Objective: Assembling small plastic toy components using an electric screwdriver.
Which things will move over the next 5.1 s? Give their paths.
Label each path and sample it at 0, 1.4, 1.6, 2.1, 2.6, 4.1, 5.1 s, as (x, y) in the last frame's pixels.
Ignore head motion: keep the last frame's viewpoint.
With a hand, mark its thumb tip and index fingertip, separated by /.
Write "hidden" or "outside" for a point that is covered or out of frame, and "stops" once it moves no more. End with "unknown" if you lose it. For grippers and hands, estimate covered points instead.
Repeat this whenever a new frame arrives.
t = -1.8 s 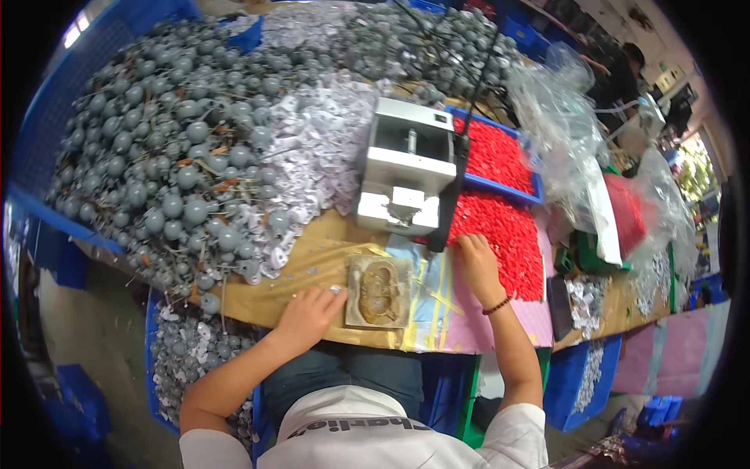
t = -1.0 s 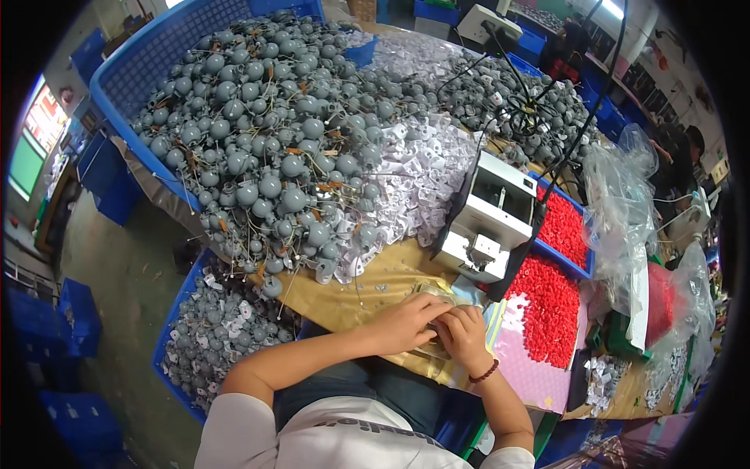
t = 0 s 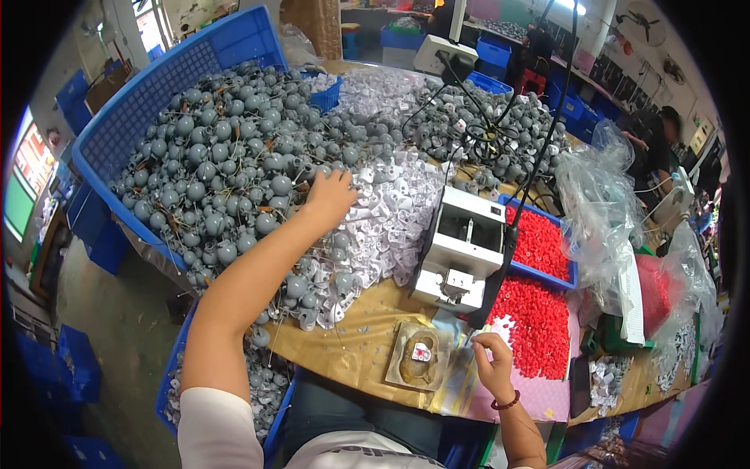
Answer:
black electric screwdriver: (497, 279) (497, 279) (497, 279) (497, 279) (497, 279) (497, 279) (536, 247)
gray ball toy with cords: hidden (388, 386) (394, 382) (393, 366) (393, 351) (427, 342) (428, 345)
left hand: (338, 203)/(347, 193) (392, 402)/(399, 387) (403, 391)/(402, 377) (403, 380)/(405, 368) (406, 372)/(421, 353) (414, 361)/(422, 347) (420, 359)/(426, 342)
right hand: (476, 346)/(475, 343) (431, 363)/(425, 352) (430, 360)/(423, 349) (429, 373)/(422, 356) (455, 372)/(444, 354) (429, 350)/(431, 332) (488, 250)/(516, 222)

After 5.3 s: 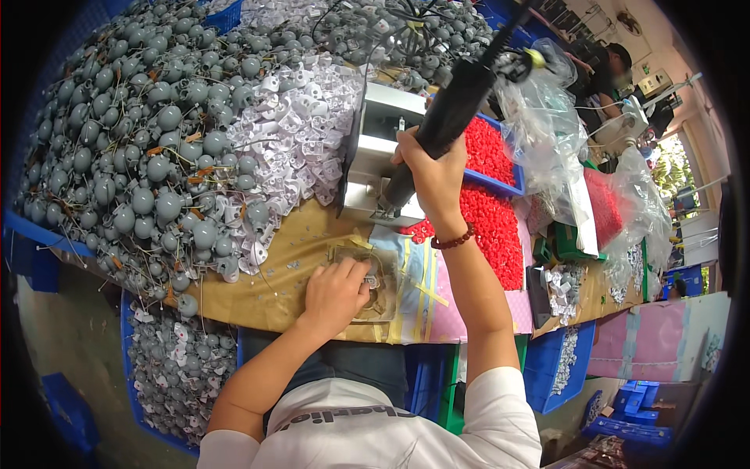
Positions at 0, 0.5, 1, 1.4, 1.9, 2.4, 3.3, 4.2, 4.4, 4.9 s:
black electric screwdriver: (443, 123) (440, 224) (441, 257) (442, 248) (437, 184) stops
white plastic shell: hidden hidden hidden hidden hidden hidden (278, 257) (363, 280) stops
left hand: (364, 289)/(365, 269) (364, 287)/(364, 272) (362, 289)/(367, 267) (362, 287)/(364, 265) (363, 291)/(362, 273) (355, 299)/(358, 281) (278, 286)/(285, 270) (363, 292)/(372, 263) (325, 269)/(327, 246) (174, 157)/(178, 149)
right hand: (399, 140)/(421, 108) (380, 246)/(407, 191) (373, 272)/(391, 233) (383, 264)/(393, 236) (405, 243)/(412, 222) (378, 245)/(369, 251) (470, 240)/(469, 236) (378, 285)/(381, 277) (373, 290)/(370, 282) (374, 288)/(368, 275)

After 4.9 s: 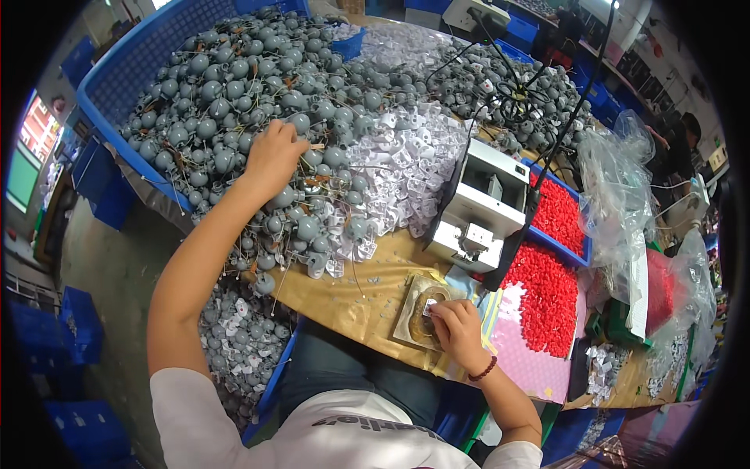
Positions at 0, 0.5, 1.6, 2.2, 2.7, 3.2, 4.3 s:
gray ball toy with cords: hidden (336, 108) (405, 318) (412, 320) (415, 309) (415, 310) (427, 305)
left hand: (294, 157)/(299, 151) (332, 57)/(330, 60) (419, 339)/(422, 311) (417, 331)/(416, 308) (408, 322)/(427, 306) (406, 322)/(427, 311) (412, 319)/(421, 312)
right hand: (437, 321)/(436, 306) (473, 296)/(476, 281) (442, 332)/(438, 323) (439, 327)/(435, 310) (437, 337)/(434, 323) (465, 337)/(466, 323) (432, 313)/(447, 301)

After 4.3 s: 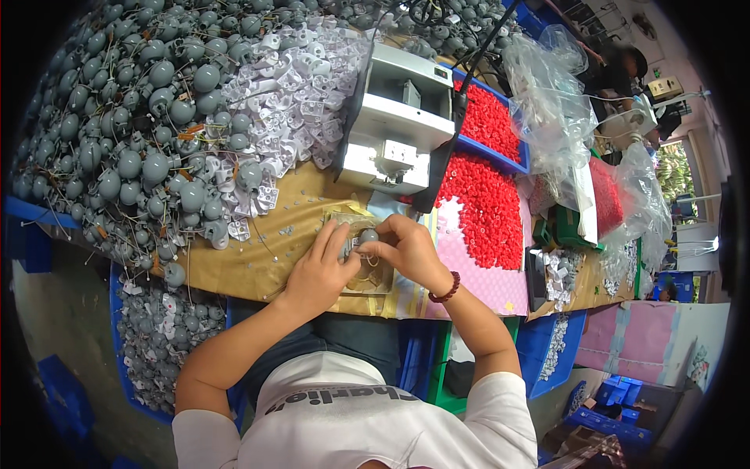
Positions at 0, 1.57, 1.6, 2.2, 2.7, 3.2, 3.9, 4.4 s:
black electric screwdriver: (442, 152) (444, 97) (445, 101) (447, 198) (443, 245) (462, 186) (445, 155) (445, 155)
gray ball toy with cords: (355, 244) (366, 238) (366, 238) hidden hidden (364, 238) (367, 243) (349, 266)
left hand: (341, 264)/(350, 254) (357, 256)/(356, 241) (356, 256)/(356, 241) (357, 255)/(358, 240) (355, 253)/(357, 241) (356, 253)/(360, 227) (356, 259)/(362, 238) (332, 286)/(338, 265)
right hand: (363, 251)/(376, 233) (393, 117)/(422, 95) (391, 126)/(419, 102) (373, 224)/(387, 209) (364, 248)/(384, 214) (411, 199)/(439, 165) (376, 213)/(374, 215) (370, 228)/(361, 229)

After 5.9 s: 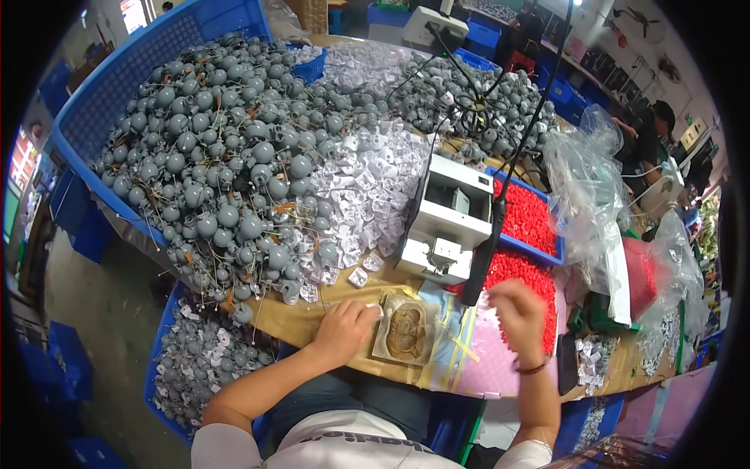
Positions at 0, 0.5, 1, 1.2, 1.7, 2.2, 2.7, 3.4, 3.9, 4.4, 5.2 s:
white plastic shell: (376, 310) (411, 327) (403, 324) (404, 325) (408, 325) (408, 325) (405, 322) (406, 321) (408, 323) hidden hidden
gray ball toy with cords: hidden hidden hidden hidden (397, 286) (387, 342) (386, 334) (390, 323) (391, 323) (396, 322) (415, 314)
left hand: (367, 328)/(376, 317) (400, 334)/(408, 322) (349, 176)/(352, 170) (340, 157)/(340, 151) (419, 238)/(429, 227) (400, 348)/(402, 336) (392, 345)/(390, 321) (387, 338)/(406, 324) (387, 338)/(404, 326) (387, 339)/(401, 330) (401, 330)/(409, 311)
right hand: (500, 302)/(498, 295) (424, 329)/(431, 324) (405, 337)/(407, 331) (406, 336)/(407, 329) (458, 308)/(461, 290) (419, 348)/(416, 338) (412, 341)/(407, 328) (430, 343)/(422, 325) (445, 333)/(450, 319) (416, 332)/(418, 308) (413, 323)/(414, 302)

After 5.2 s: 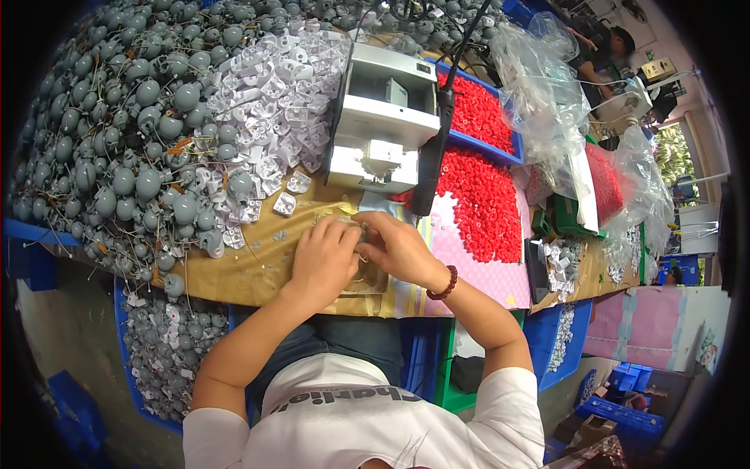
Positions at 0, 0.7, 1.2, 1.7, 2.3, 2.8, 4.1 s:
black electric screwdriver: (434, 152) (518, 141) (422, 107) (446, 186) (442, 240) (460, 175) (430, 152)
left hand: (350, 256)/(355, 233) (352, 258)/(355, 239) (354, 257)/(355, 235) (352, 257)/(356, 234) (352, 256)/(357, 234) (351, 254)/(351, 230) (216, 344)/(218, 327)
right hand: (363, 246)/(358, 222) (445, 136)/(509, 91) (376, 140)/(398, 118) (373, 213)/(410, 149) (360, 244)/(366, 234) (416, 186)/(428, 174) (391, 258)/(387, 252)

